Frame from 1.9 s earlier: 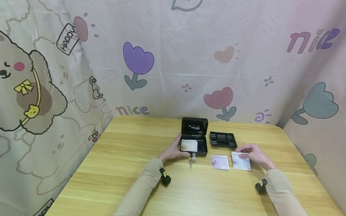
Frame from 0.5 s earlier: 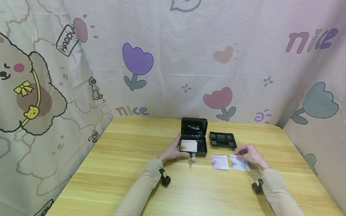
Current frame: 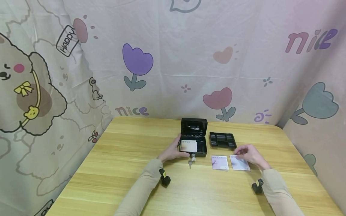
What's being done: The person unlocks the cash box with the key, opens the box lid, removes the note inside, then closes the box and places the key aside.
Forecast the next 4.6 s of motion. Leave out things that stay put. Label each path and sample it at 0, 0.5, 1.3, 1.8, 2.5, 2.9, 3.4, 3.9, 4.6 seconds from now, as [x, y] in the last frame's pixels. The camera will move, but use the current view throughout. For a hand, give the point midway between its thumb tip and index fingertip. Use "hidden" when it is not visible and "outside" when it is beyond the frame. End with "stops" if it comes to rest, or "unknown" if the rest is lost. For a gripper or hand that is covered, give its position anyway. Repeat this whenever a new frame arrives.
right hand: [234, 158] [232, 151] [213, 148] [200, 145] [188, 143] [185, 142] [184, 142] stops

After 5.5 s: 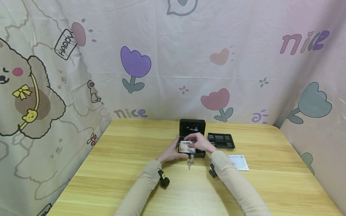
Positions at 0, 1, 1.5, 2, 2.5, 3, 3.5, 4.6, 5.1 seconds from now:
folded brown banknote: [188, 146] [189, 146] [189, 145] [191, 143] [196, 144] [208, 147] [223, 149] [247, 156] [252, 159]
right hand: [183, 144] [184, 140] [187, 140] [189, 137] [194, 138] [207, 140] [221, 142] [245, 148] [250, 151]

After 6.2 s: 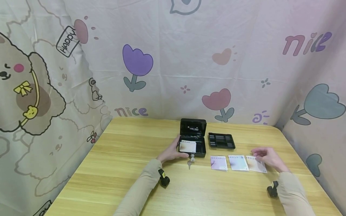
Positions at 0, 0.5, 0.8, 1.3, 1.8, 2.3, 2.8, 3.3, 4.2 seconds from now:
right hand: [253, 158] [253, 158] [253, 158] [251, 155] [241, 147] [227, 146] [213, 145] [198, 144] [186, 141]

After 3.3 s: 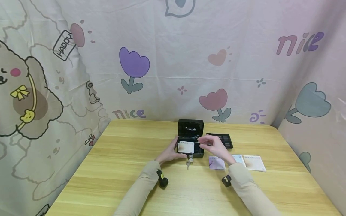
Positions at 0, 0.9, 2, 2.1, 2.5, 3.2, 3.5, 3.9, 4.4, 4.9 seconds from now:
right hand: [196, 144] [184, 142] [182, 145] stops

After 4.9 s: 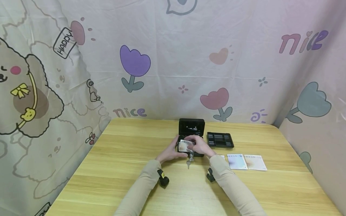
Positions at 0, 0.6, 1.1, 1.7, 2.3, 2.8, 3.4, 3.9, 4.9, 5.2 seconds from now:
folded brown banknote: [187, 146] [188, 145] [188, 145] [190, 142] [196, 143] [210, 148] [234, 153] [251, 155] [274, 159] [276, 161]
right hand: [183, 145] [184, 143] [184, 141] [188, 137] [194, 137] [208, 141] [232, 145] [249, 147] [271, 151] [272, 153]

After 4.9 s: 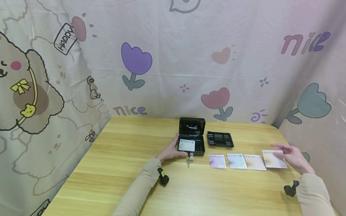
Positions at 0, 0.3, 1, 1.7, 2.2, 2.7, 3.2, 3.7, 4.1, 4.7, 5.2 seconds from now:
right hand: [271, 151] [272, 153] [272, 155] [271, 157] [266, 152] [253, 144] [235, 141] [220, 141] [207, 142] [192, 141] [187, 142]

